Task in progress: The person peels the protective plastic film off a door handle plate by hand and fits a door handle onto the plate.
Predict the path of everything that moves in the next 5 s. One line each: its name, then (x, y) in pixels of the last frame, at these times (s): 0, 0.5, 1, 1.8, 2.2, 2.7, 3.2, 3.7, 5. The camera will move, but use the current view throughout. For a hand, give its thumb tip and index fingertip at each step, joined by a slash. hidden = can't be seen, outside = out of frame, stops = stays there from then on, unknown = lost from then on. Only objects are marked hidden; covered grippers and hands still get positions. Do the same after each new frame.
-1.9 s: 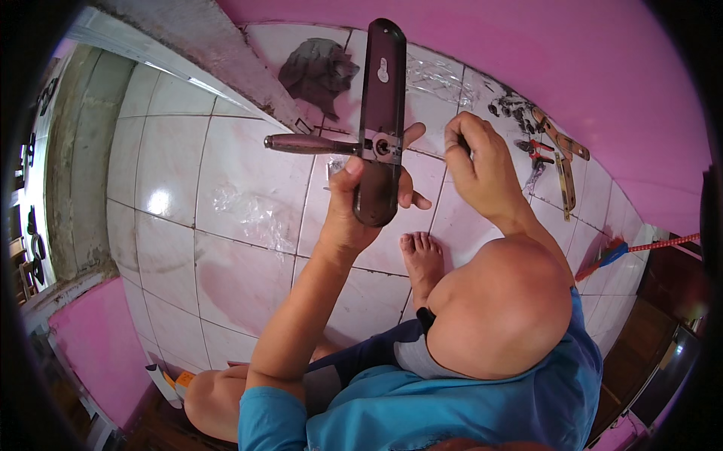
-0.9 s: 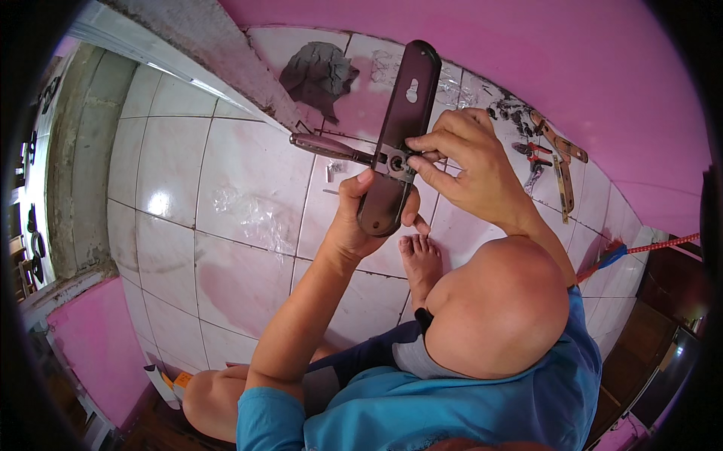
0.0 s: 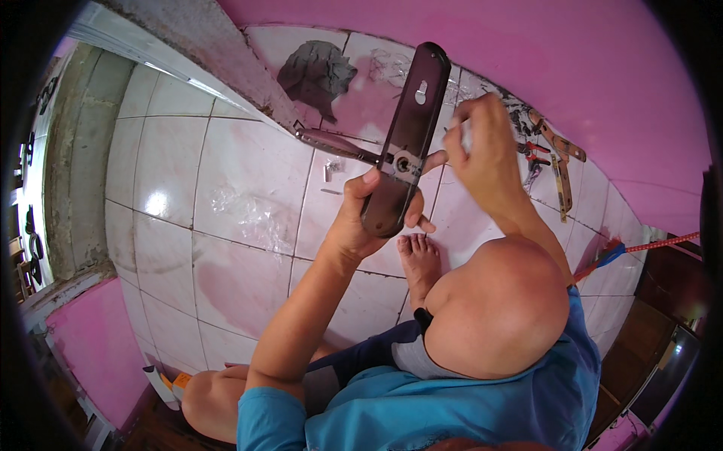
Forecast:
metal door handle plate with lever: (407, 141) (419, 134) (489, 66) outside (461, 5) (436, 27) (414, 27) (371, 8) (360, 39)
left hand: (371, 163)/(431, 160) (421, 165)/(429, 152) (481, 130)/(453, 72) outside outside (391, 11)/(426, 25) (372, 12)/(408, 23) (344, 3)/(362, 17) (337, 7)/(356, 25)
right hand: (449, 130)/(456, 120) (470, 149)/(460, 132) (503, 111)/(500, 79) (587, 41)/(589, 25) (495, 17)/(475, 14) (482, 23)/(448, 19) (458, 37)/(427, 39) (409, 34)/(398, 23) (404, 46)/(384, 64)

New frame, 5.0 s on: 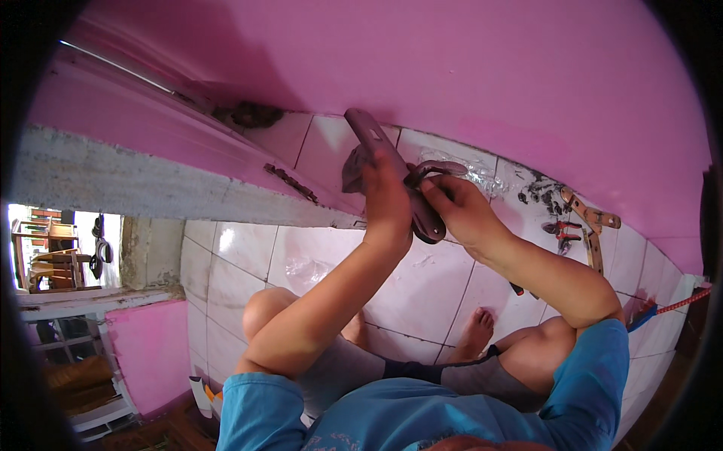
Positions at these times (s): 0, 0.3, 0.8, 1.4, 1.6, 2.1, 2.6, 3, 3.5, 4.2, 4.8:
metal door handle plate with lever: (395, 175) (403, 172) (396, 165) (391, 167) (392, 165) (388, 169) (418, 190) (420, 200) (420, 209) (427, 208) (434, 157)
left hand: (376, 151)/(395, 154) (381, 145)/(401, 150) (374, 146)/(401, 146) (373, 147)/(392, 148) (375, 142)/(391, 146) (370, 145)/(392, 151) (400, 153)/(439, 168) (402, 170)/(438, 179) (404, 165)/(439, 188) (423, 173)/(435, 201) (425, 184)/(439, 155)
right hand: (425, 183)/(413, 193) (432, 179)/(418, 186) (436, 187)/(430, 171) (424, 189)/(424, 183) (426, 182)/(428, 178) (448, 166)/(452, 163) (506, 125)/(507, 120) (472, 219)/(457, 202) (457, 231)/(442, 215) (453, 190)/(457, 179) (459, 225)/(463, 197)

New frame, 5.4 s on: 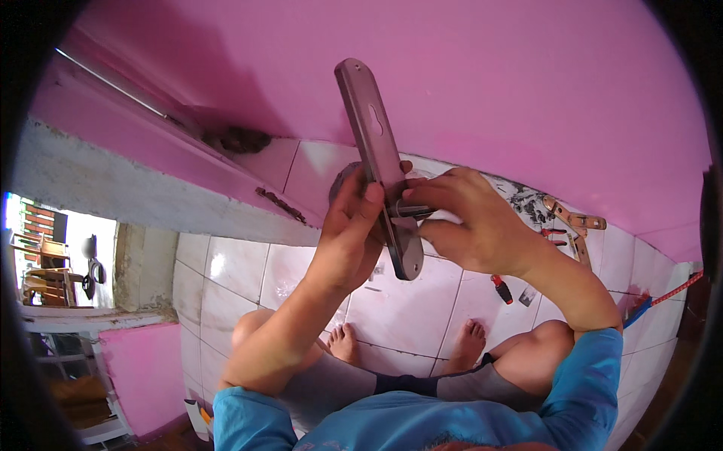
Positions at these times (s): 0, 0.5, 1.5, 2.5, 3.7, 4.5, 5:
metal door handle plate with lever: (381, 171) (386, 195) (419, 170) (411, 174) (426, 201) (412, 194) (441, 235)
left hand: (375, 184)/(392, 159) (360, 170)/(395, 168) (441, 228)/(402, 211) (420, 224)/(377, 205) (404, 223)/(399, 216) (395, 211)/(399, 206) (411, 236)/(417, 202)
right hand: (434, 237)/(426, 221) (434, 204)/(432, 188) (462, 173)/(430, 199) (448, 163)/(452, 200) (466, 179)/(465, 168) (478, 148)/(467, 144) (464, 210)/(446, 185)

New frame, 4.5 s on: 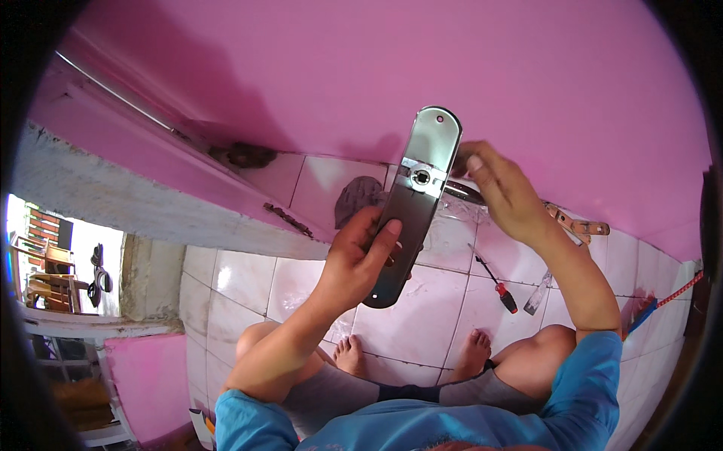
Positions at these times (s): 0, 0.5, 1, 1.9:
metal door handle plate with lever: (411, 207) (441, 247) (424, 306) hidden
left hand: (396, 225)/(399, 219) (411, 249)/(416, 215) (409, 305)/(411, 245) unknown
right hand: (473, 161)/(463, 158) (463, 222)/(445, 197) (424, 265)/(389, 237) (118, 199)/(117, 95)

